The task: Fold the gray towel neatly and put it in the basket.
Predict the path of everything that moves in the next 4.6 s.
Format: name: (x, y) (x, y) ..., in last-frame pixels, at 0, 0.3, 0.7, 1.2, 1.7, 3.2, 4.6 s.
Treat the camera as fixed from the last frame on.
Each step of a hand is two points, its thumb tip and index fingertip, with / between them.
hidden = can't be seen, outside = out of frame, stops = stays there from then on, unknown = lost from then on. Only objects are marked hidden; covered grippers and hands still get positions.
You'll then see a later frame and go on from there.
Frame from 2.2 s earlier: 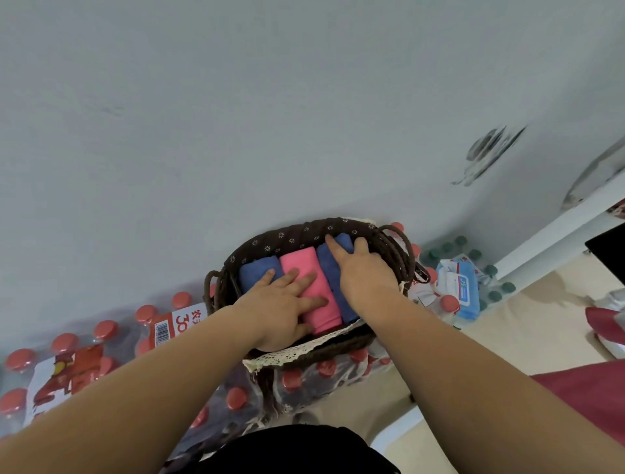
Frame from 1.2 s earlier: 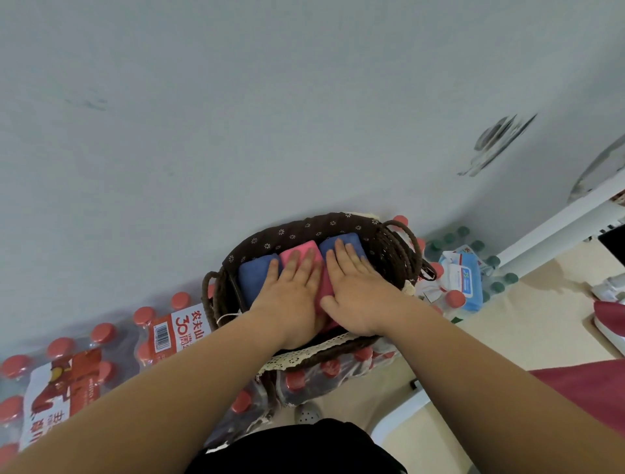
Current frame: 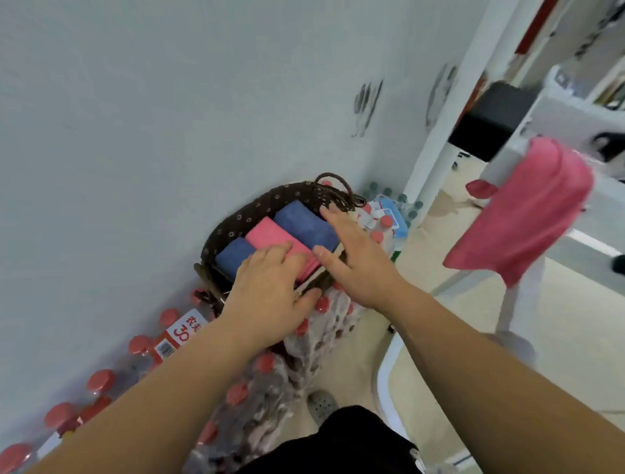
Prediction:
gray towel: (514, 348) (514, 348) (514, 348) (525, 377) (528, 384) outside outside
left hand: (320, 289)/(308, 253) (383, 369)/(374, 324) (464, 435)/(457, 382) (524, 432)/(507, 392) (493, 411)/(504, 407) outside outside
right hand: (314, 246)/(322, 207) (396, 362)/(413, 315) (504, 451)/(541, 407) (520, 446)/(528, 416) (521, 447)/(532, 423) outside (156, 421)/(159, 418)

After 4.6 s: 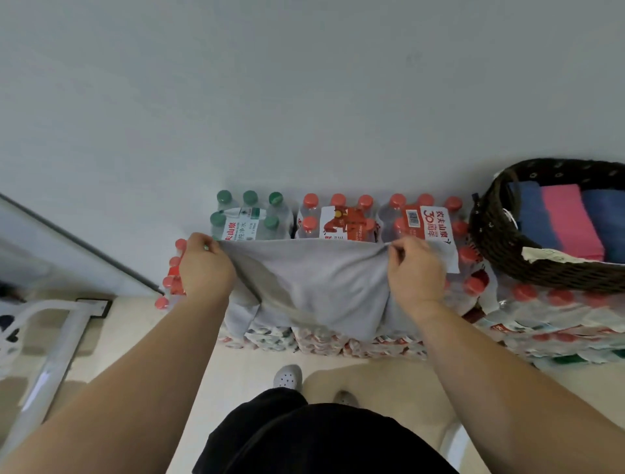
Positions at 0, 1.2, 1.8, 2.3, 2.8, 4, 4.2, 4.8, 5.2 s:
gray towel: (312, 283) (312, 248) (344, 253) (346, 244) (346, 244) (328, 235) (323, 238) (292, 232) (276, 228)
left hand: (208, 242)/(214, 245) (347, 252)/(344, 220) (355, 230)/(353, 199) (365, 257)/(351, 222) (325, 244)/(308, 223) (234, 280)/(232, 262) (229, 283)/(225, 279) (172, 256)/(171, 260) (169, 264)/(167, 270)
right hand: (395, 247)/(394, 248) (373, 245)/(412, 231) (386, 224)/(418, 200) (378, 241)/(401, 210) (371, 228)/(391, 196) (251, 257)/(261, 250) (248, 245)/(260, 223) (189, 207)/(206, 192) (155, 203)/(185, 191)

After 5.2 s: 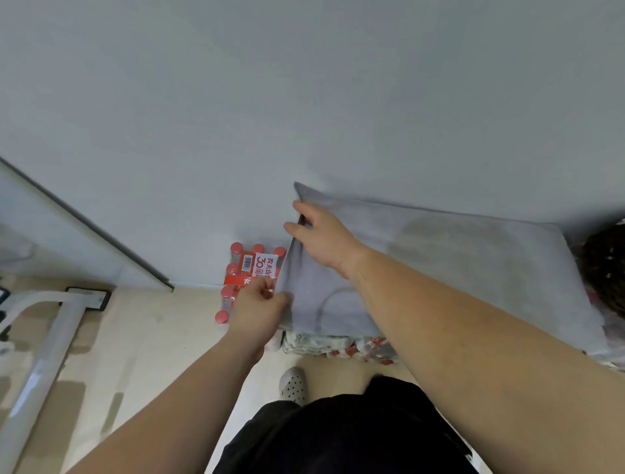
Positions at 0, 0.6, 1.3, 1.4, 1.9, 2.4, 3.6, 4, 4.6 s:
gray towel: (430, 266) (469, 279) (496, 275) (504, 274) (514, 274) (523, 271) (435, 272) (377, 265) (376, 266)
left hand: (290, 294)/(283, 299) (430, 305)/(437, 273) (520, 327)/(516, 295) (535, 322)/(533, 289) (587, 323)/(587, 325) (462, 306)/(463, 314) (366, 318)/(357, 324) (302, 321)/(289, 311) (420, 316)/(405, 287)
right hand: (280, 222)/(293, 203) (412, 203)/(403, 190) (515, 240)/(504, 224) (521, 242)/(513, 216) (533, 252)/(552, 225) (458, 255)/(447, 226) (339, 235)/(365, 203) (279, 240)/(299, 206) (441, 273)/(451, 244)

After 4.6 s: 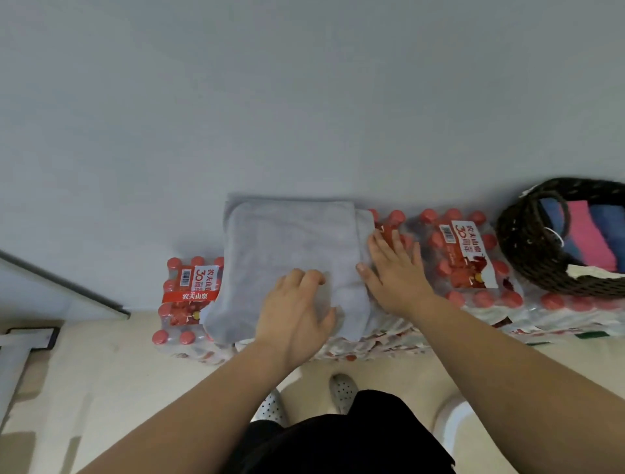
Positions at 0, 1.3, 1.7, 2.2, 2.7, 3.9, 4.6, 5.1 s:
gray towel: (295, 264) (309, 265) (305, 265) (318, 262) (316, 266) (310, 280) (308, 289) (310, 288)
left hand: (334, 308)/(322, 281) (363, 319)/(360, 318) (353, 329)/(358, 319) (360, 313)/(370, 303) (375, 323)/(380, 318) (292, 326)/(273, 291) (268, 235)/(262, 235) (265, 240)/(253, 241)
right hand: (360, 262)/(372, 233) (347, 253)/(347, 224) (348, 255)/(349, 223) (361, 226)/(359, 198) (367, 257)/(370, 223) (340, 298)/(350, 253) (351, 247)/(351, 233) (366, 250)/(373, 250)

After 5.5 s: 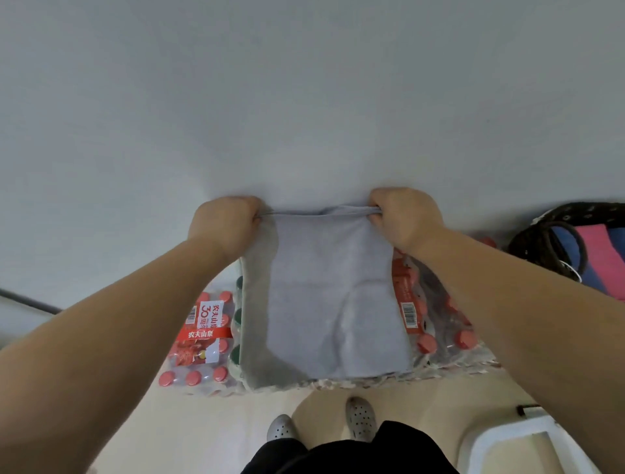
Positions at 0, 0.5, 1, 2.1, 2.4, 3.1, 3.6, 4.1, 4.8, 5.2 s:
gray towel: (322, 298) (324, 318) (315, 332) (340, 306) (328, 303) (326, 307) (326, 305) (334, 303) (386, 295) (400, 294)
left hand: (256, 211)/(264, 209) (247, 306)/(254, 299) (249, 384)/(261, 375) (312, 313)/(294, 272) (325, 320)/(288, 264) (294, 325)/(281, 286) (288, 326)/(272, 292) (285, 318)/(281, 275) (435, 313)/(426, 266) (405, 310)/(381, 271)
right hand: (373, 211)/(378, 214) (393, 300)/(383, 294) (400, 367)/(395, 364) (402, 271)/(395, 263) (337, 325)/(334, 290) (338, 315)/(341, 306) (310, 314)/(324, 267) (314, 313)/(328, 268) (452, 295)/(436, 272) (419, 296)/(415, 259)

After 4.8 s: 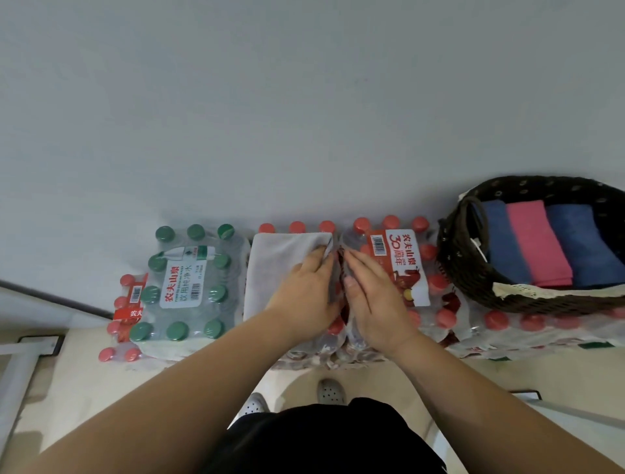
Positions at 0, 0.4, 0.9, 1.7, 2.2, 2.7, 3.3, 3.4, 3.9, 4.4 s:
gray towel: (287, 274) (304, 273) (297, 274) (301, 272) (293, 274) (268, 267) (292, 268) (301, 270) (307, 278) (298, 272)
left hand: (338, 293)/(336, 245) (310, 289)/(294, 250) (323, 301)/(285, 252) (321, 293)/(292, 244) (283, 276)/(268, 283) (250, 253)/(253, 243) (286, 271)/(293, 264) (295, 283)/(298, 271) (319, 286)/(297, 247) (302, 299)/(285, 258)
right hand: (347, 274)/(346, 251) (317, 275)/(322, 237) (311, 274)/(320, 255) (307, 272)/(307, 237) (287, 292)/(298, 246) (279, 344)/(262, 285) (285, 341)/(278, 289) (297, 342)/(290, 299) (310, 302)/(310, 248) (295, 297)/(303, 244)

